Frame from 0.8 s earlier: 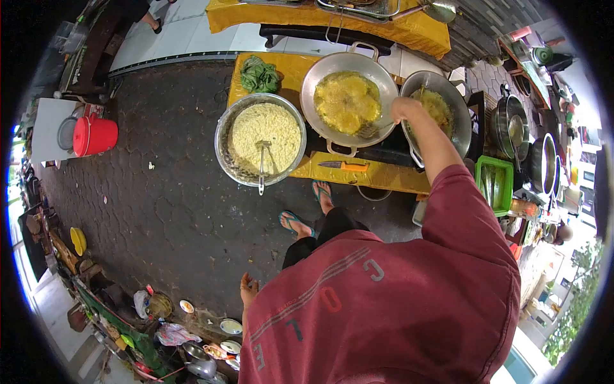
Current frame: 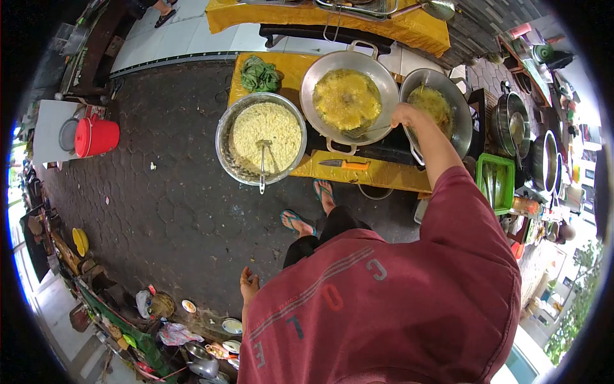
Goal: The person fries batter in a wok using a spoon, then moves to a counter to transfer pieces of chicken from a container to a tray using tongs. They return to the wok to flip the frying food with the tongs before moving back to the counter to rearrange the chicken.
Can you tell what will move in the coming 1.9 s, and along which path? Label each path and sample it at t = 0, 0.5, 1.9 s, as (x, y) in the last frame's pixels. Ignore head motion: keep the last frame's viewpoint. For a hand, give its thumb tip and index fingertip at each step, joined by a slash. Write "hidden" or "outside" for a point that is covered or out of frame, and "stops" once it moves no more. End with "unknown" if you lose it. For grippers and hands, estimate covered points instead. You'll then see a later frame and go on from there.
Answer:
metal slotted spatula: (368, 132) (365, 134) (336, 123)
right hand: (396, 126)/(400, 121) (393, 129)/(399, 126) (351, 134)/(356, 137)

